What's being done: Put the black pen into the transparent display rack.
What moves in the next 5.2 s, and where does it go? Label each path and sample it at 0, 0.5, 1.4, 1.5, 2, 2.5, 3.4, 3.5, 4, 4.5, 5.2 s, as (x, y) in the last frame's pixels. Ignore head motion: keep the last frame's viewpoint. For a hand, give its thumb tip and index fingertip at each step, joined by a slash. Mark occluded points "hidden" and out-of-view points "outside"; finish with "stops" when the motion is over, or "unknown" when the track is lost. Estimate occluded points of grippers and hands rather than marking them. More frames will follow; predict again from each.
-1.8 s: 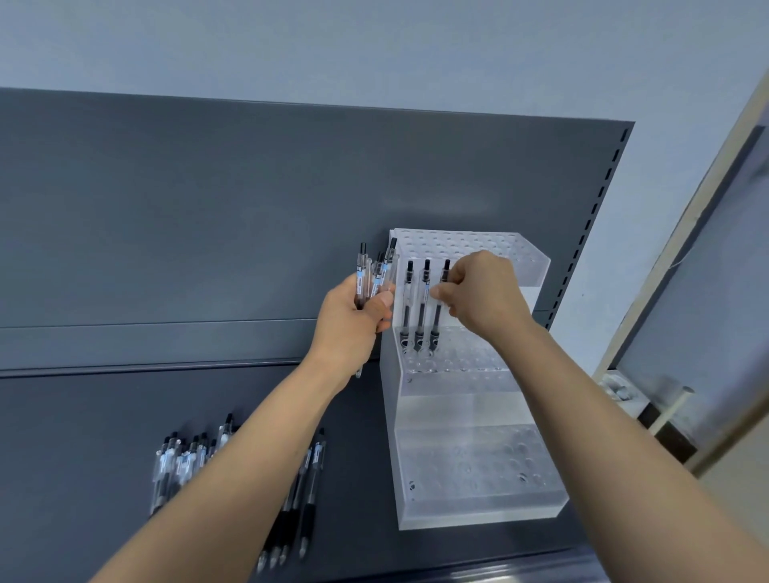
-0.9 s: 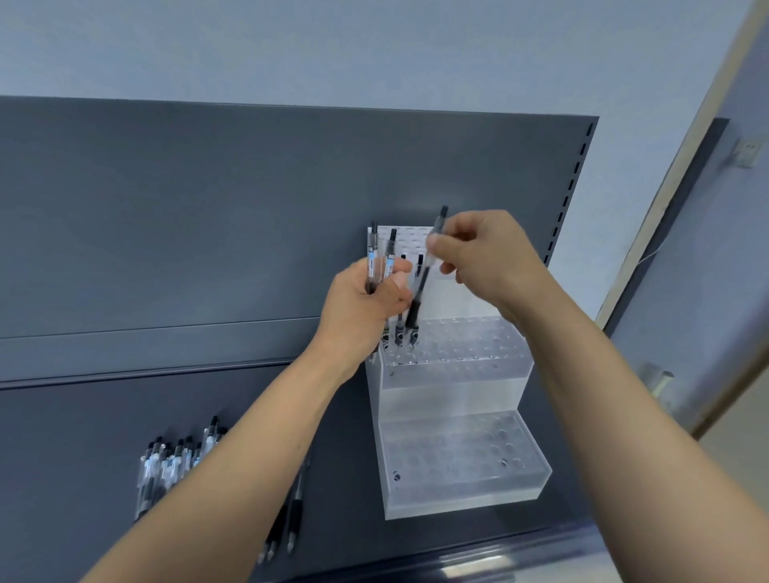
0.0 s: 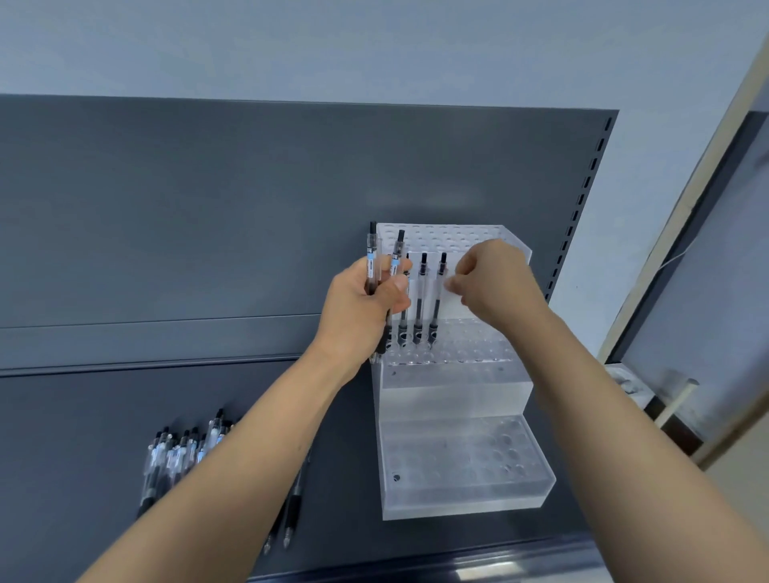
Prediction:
black pen with clear barrel: hidden (438, 279) (452, 299) stops
black pen with clear barrel: hidden (409, 271) (404, 288) (408, 289) (478, 273) (475, 286) (463, 302) stops
bunch of black pens: hidden hidden hidden hidden hidden hidden hidden hidden (201, 488) (208, 482) (208, 465)
left hand: (399, 275)/(407, 261) (434, 268)/(448, 267) (427, 287)/(438, 294) (430, 291)/(439, 295) (463, 295)/(474, 294) (422, 313)/(435, 311) (354, 341)/(365, 339) (313, 357)/(320, 353) (244, 463)/(186, 446) (252, 473)/(215, 482) (238, 450)/(221, 459)
right hand: (450, 277)/(467, 288) (442, 239)/(449, 257) (454, 286)/(464, 296) (465, 285)/(475, 292) (481, 231)/(488, 247) (470, 256)/(488, 274) (433, 264)/(431, 277) (363, 303)/(372, 317) (266, 446)/(293, 443) (242, 459)/(272, 457) (259, 448)/(272, 449)

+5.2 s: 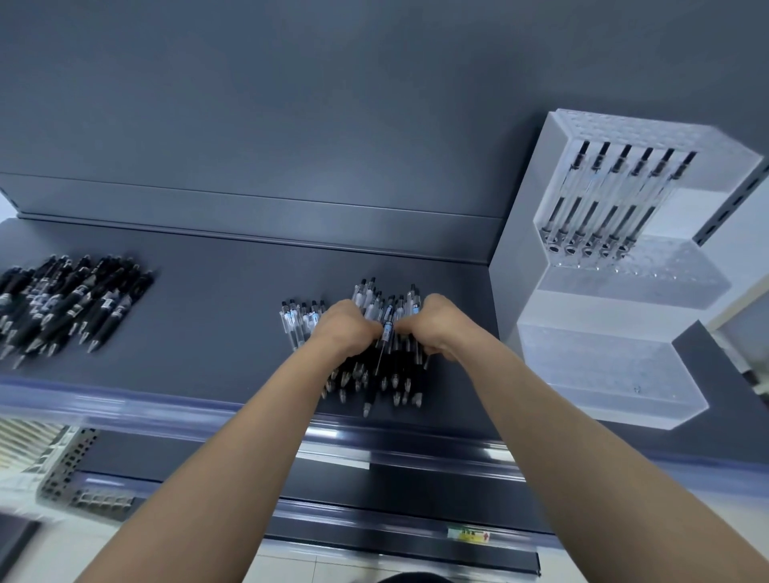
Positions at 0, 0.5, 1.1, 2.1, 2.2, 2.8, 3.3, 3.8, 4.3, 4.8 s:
bunch of black pens: (353, 331) (352, 297) (450, 260) (575, 210) (593, 205) (618, 190) (621, 196) (641, 196) (640, 196) (650, 201)
bunch of black pens: (418, 337) (427, 319) (498, 261) hidden hidden hidden hidden hidden hidden hidden
black pen with clear barrel: hidden hidden hidden hidden hidden hidden hidden (767, 157) (718, 196) (693, 213)
left hand: (379, 323)/(363, 328) (367, 301)/(365, 306) (487, 252)/(474, 253) (606, 229)/(594, 220) (621, 223)/(614, 214) (643, 210)/(639, 203) (645, 217)/(640, 209) (677, 210)/(673, 202) (673, 210)/(669, 202) (686, 216)/(683, 208)
right hand: (400, 325)/(417, 327) (411, 291)/(423, 297) (481, 230)/(489, 242) (721, 182)/(714, 174) (740, 168)/(741, 164) (680, 193)/(707, 195) (693, 207)/(705, 213) (736, 160)/(732, 170) (693, 198)/(716, 215) (675, 217)/(691, 234)

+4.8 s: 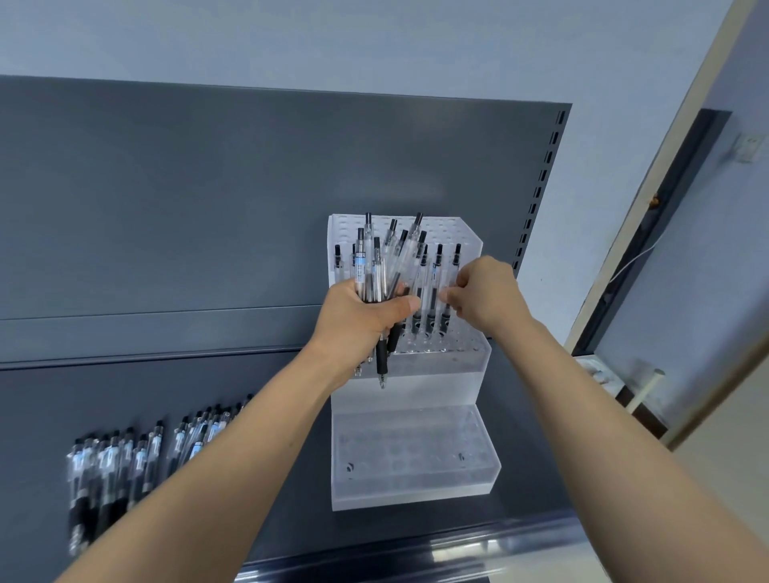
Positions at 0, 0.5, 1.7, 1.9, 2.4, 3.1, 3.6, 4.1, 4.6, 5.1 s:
bunch of black pens: (380, 295) (393, 293) (375, 293) (374, 294) (346, 308) (265, 317) (266, 320) (273, 314) stops
black pen with clear barrel: (451, 290) hidden (467, 290) stops
black pen with clear barrel: hidden hidden hidden hidden (368, 276) (361, 255) (345, 296) (338, 298) stops
black pen with clear barrel: hidden hidden hidden hidden hidden hidden hidden hidden (359, 261) (355, 292)
left hand: (419, 301)/(411, 296) (433, 300)/(430, 290) (411, 296)/(407, 291) (410, 299)/(406, 292) (389, 307)/(385, 308) (286, 301)/(283, 309) (283, 315)/(281, 311) (295, 302)/(293, 297) (294, 293)/(292, 297) (297, 294)/(291, 302)
right hand: (445, 293)/(461, 305) (417, 280)/(421, 285) (464, 287)/(479, 295) (494, 294)/(488, 295) (366, 282)/(371, 291) (365, 245)/(364, 248) (346, 291)/(354, 306) (319, 272)/(336, 302) (364, 236)/(374, 249) (357, 273)/(364, 291)

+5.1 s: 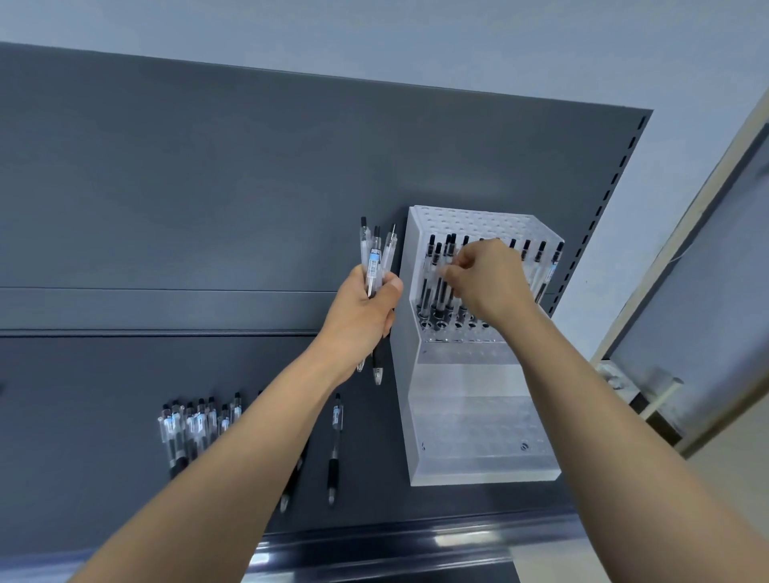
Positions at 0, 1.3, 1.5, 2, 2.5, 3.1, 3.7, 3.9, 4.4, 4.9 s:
bunch of black pens: (374, 297) (391, 297) (402, 302) (393, 294) (393, 296) (403, 300) (419, 275) (416, 273) (415, 276) (416, 280)
black pen with clear barrel: hidden hidden (428, 272) (483, 255) (463, 287) (464, 289) hidden hidden hidden hidden
black pen with clear barrel: hidden hidden hidden hidden hidden hidden (491, 266) (499, 264) (484, 275) (476, 287)
left hand: (395, 280)/(392, 287) (415, 279)/(412, 289) (431, 286)/(431, 293) (417, 272)/(410, 286) (421, 269)/(413, 288) (426, 273)/(424, 291) (443, 264)/(457, 273) (438, 260)/(453, 266) (436, 265)/(454, 271) (437, 269)/(453, 275)
right hand: (445, 263)/(454, 281) (458, 267)/(461, 282) (421, 259)/(429, 278) (497, 227)/(490, 240) (474, 269)/(473, 289) (486, 273)/(484, 292) (509, 224)/(515, 235) (520, 228)/(520, 237) (493, 241)/(497, 252) (488, 265)/(495, 276)

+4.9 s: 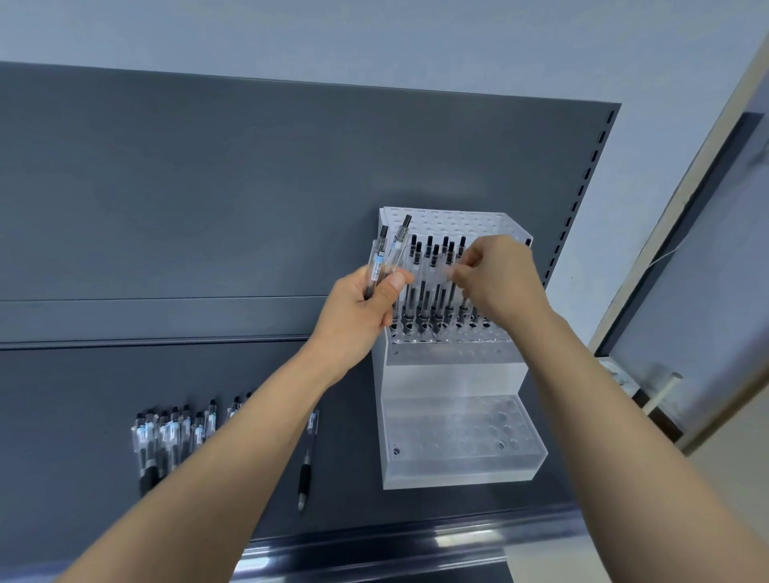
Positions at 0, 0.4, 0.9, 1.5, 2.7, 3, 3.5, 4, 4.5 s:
black pen with clear barrel: hidden (429, 269) (485, 257) (460, 286) (462, 288) (462, 288) hidden hidden hidden
black pen with clear barrel: hidden (409, 285) (385, 273) (388, 283) (486, 266) (479, 287) (476, 289) (477, 286) hidden
left hand: (398, 269)/(414, 275) (435, 282)/(443, 295) (410, 263)/(422, 283) (414, 275)/(423, 295) (391, 288)/(425, 287) (390, 292)/(426, 294) (396, 297)/(431, 300) (382, 302)/(416, 303) (216, 395)/(242, 382)
right hand: (455, 264)/(462, 275) (434, 263)/(436, 279) (498, 234)/(497, 248) (468, 269)/(472, 285) (497, 239)/(500, 252) (481, 264)/(487, 279) (482, 267)/(491, 283) (502, 260)/(494, 271) (294, 377)/(316, 384)

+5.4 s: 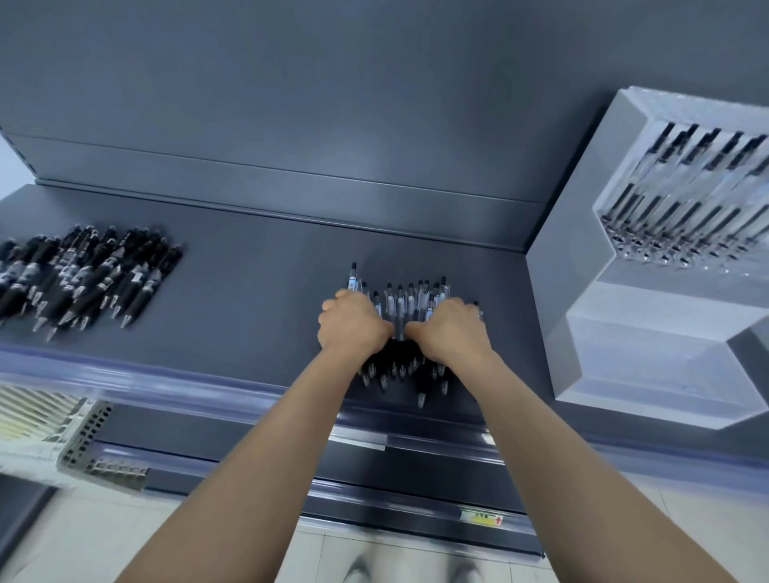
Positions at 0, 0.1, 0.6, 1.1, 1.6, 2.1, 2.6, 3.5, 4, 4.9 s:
bunch of black pens: (361, 325) (365, 324) (360, 311) (399, 281) (535, 208) (741, 200) outside outside outside outside
bunch of black pens: (442, 339) (443, 339) (454, 333) (472, 318) (638, 215) outside outside hidden hidden hidden
left hand: (386, 329)/(339, 303) (386, 328)/(354, 313) (369, 302)/(362, 312) (417, 276)/(412, 274) (557, 196)/(541, 206) outside/(767, 200) outside/(753, 211) outside/(768, 170) outside/(751, 182) outside
right hand: (408, 326)/(445, 314) (412, 325)/(443, 317) (446, 319)/(455, 312) (456, 281)/(458, 293) (607, 168)/(591, 205) (760, 182)/(729, 208) (741, 221)/(695, 259) outside (764, 201)/(767, 226) outside

